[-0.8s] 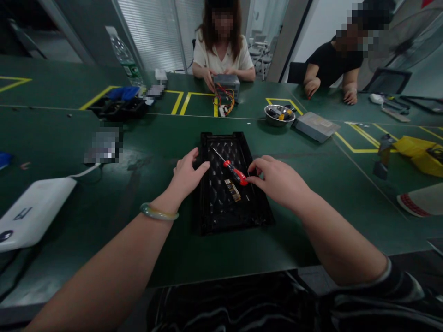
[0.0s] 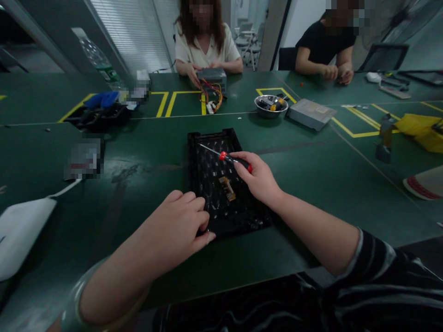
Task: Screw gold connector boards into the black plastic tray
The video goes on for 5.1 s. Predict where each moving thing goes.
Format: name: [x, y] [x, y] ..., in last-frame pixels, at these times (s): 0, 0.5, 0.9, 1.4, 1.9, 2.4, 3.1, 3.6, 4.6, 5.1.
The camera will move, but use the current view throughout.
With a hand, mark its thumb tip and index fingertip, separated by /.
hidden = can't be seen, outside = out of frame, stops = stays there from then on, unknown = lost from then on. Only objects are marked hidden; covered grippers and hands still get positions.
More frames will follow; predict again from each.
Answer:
red and black screwdriver: [230, 160] [260, 152] [272, 157] [258, 166] [283, 162] [292, 180] [290, 167] [285, 163] [282, 176] [273, 175]
gold connector board: [227, 188] [227, 188] [227, 188] [216, 196] [198, 159] [196, 156] [185, 152] [184, 152] [211, 181] [224, 228]
left hand: [212, 233]/[202, 232] [212, 204]/[203, 207] [219, 196]/[219, 187] [211, 193]/[224, 189] [198, 167]/[201, 163] [191, 163]/[197, 159] [182, 157]/[189, 155] [180, 157]/[188, 155] [212, 189]/[214, 178] [227, 232]/[226, 230]
right hand: [236, 163]/[231, 155] [277, 138]/[267, 146] [289, 128]/[276, 148] [276, 133]/[261, 156] [299, 124]/[289, 148] [277, 143]/[272, 168] [285, 129]/[272, 150] [286, 127]/[273, 146] [281, 133]/[266, 161] [276, 138]/[262, 169]

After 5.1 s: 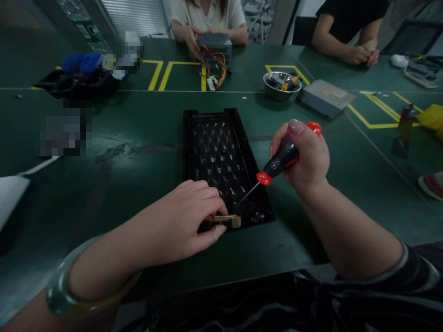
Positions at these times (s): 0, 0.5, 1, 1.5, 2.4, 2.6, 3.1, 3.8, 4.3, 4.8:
red and black screwdriver: [277, 165] [270, 168] [286, 151] [258, 157] [263, 183] [266, 208] [268, 231] [270, 233] [267, 220] [265, 220]
left hand: [224, 225]/[223, 223] [223, 219]/[217, 223] [215, 182]/[213, 189] [190, 146]/[198, 155] [190, 145]/[199, 156] [190, 145]/[199, 156] [190, 145]/[199, 156] [191, 144]/[199, 156] stops
right hand: [299, 113]/[272, 155] [247, 168]/[264, 157] [286, 120]/[288, 133] [247, 144]/[261, 147] [257, 173]/[265, 168] [262, 212]/[274, 199] [263, 238]/[273, 236] [264, 239]/[274, 234] [260, 222]/[273, 217] [256, 223]/[276, 219]

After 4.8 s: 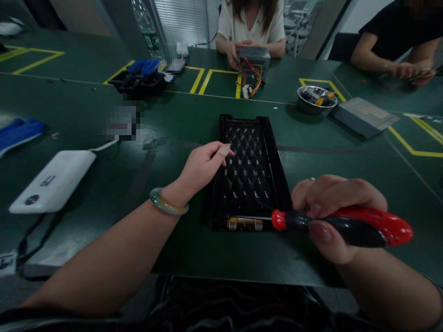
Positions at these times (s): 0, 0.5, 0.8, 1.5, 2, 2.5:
red and black screwdriver: [311, 223] [314, 222] [311, 223] [306, 223] [305, 224] [264, 199]
left hand: [229, 145]/[230, 160] [235, 154]/[236, 169] [245, 193]/[249, 206] [245, 195]/[251, 204] [232, 212]/[231, 212] [227, 212]/[226, 211]
right hand: [300, 224]/[323, 223] [304, 225]/[326, 222] [299, 224]/[320, 221] [295, 223]/[316, 220] [293, 227]/[308, 215] [237, 220]/[254, 189]

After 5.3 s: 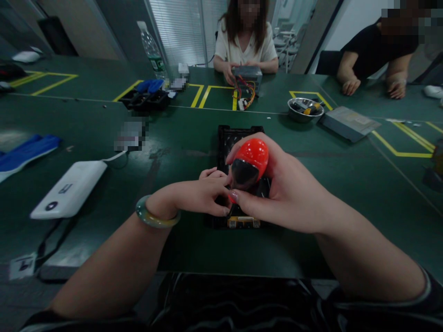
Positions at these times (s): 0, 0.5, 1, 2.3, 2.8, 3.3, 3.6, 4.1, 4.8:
red and black screwdriver: [243, 174] [248, 197] [253, 175] [288, 148] [279, 154] [273, 158] [270, 160] stops
right hand: [235, 193]/[231, 164] [249, 218]/[231, 188] [237, 193]/[242, 180] [275, 143]/[280, 140] unknown

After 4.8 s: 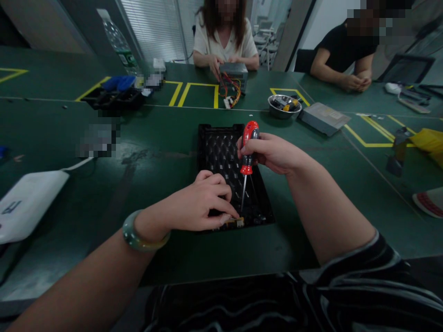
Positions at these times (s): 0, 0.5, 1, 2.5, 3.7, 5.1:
red and black screwdriver: [248, 160] [250, 155] [248, 160] [254, 170] [252, 168] [260, 126]
right hand: [241, 151]/[241, 150] [243, 150]/[245, 149] [237, 160]/[238, 156] [241, 185]/[223, 143] [233, 185]/[231, 159] [253, 129]/[257, 112]

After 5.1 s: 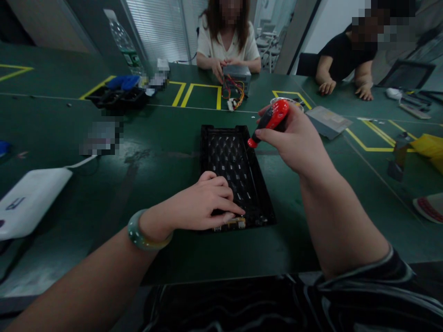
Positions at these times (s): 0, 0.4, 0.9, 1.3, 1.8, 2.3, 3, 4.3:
red and black screwdriver: [264, 128] [261, 129] [264, 128] [280, 127] [309, 136] [314, 141] [310, 151] [262, 165]
left hand: [235, 215]/[243, 216] [234, 215]/[241, 216] [237, 213]/[239, 211] [237, 194]/[235, 181] [241, 206]/[248, 208] [247, 212]/[248, 216] [251, 213]/[249, 214] [247, 217]/[249, 216]
right hand: [257, 132]/[261, 115] [254, 134]/[258, 118] [256, 131]/[262, 117] [272, 131]/[280, 108] [287, 153]/[308, 130] [286, 156]/[318, 140] [288, 167]/[305, 151] [258, 182]/[258, 166]

